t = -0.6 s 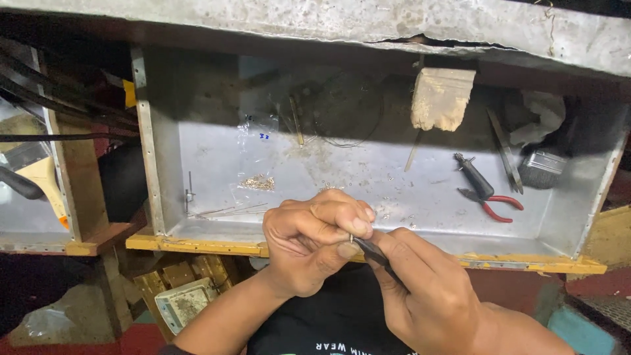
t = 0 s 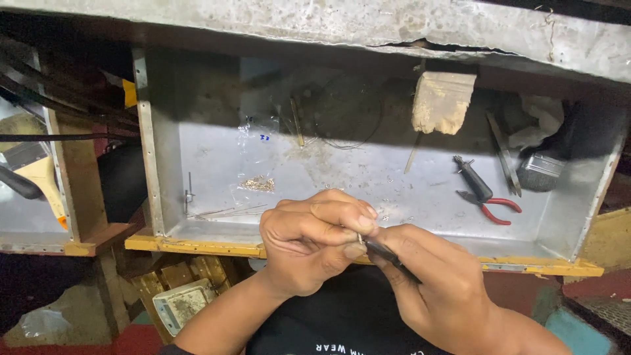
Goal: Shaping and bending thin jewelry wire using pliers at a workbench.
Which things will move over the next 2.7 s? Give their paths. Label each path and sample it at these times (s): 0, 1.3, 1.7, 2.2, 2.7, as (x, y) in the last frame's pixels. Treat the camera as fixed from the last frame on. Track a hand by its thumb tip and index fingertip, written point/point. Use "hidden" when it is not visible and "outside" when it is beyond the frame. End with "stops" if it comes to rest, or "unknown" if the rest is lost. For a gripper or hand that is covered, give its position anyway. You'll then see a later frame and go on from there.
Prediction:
dark metal pliers: (385, 253) (427, 253) (415, 260) (389, 266) (389, 265)
small silver wire piece: (360, 239) (386, 228) (367, 229) (379, 243) (380, 243)
left hand: (360, 249)/(354, 239) (383, 231)/(382, 221) (358, 216)/(369, 222) (377, 225)/(382, 239) (379, 226)/(385, 235)
right hand: (379, 254)/(371, 247) (404, 227)/(401, 231) (396, 271)/(369, 269) (375, 290)/(349, 292) (377, 285)/(359, 298)

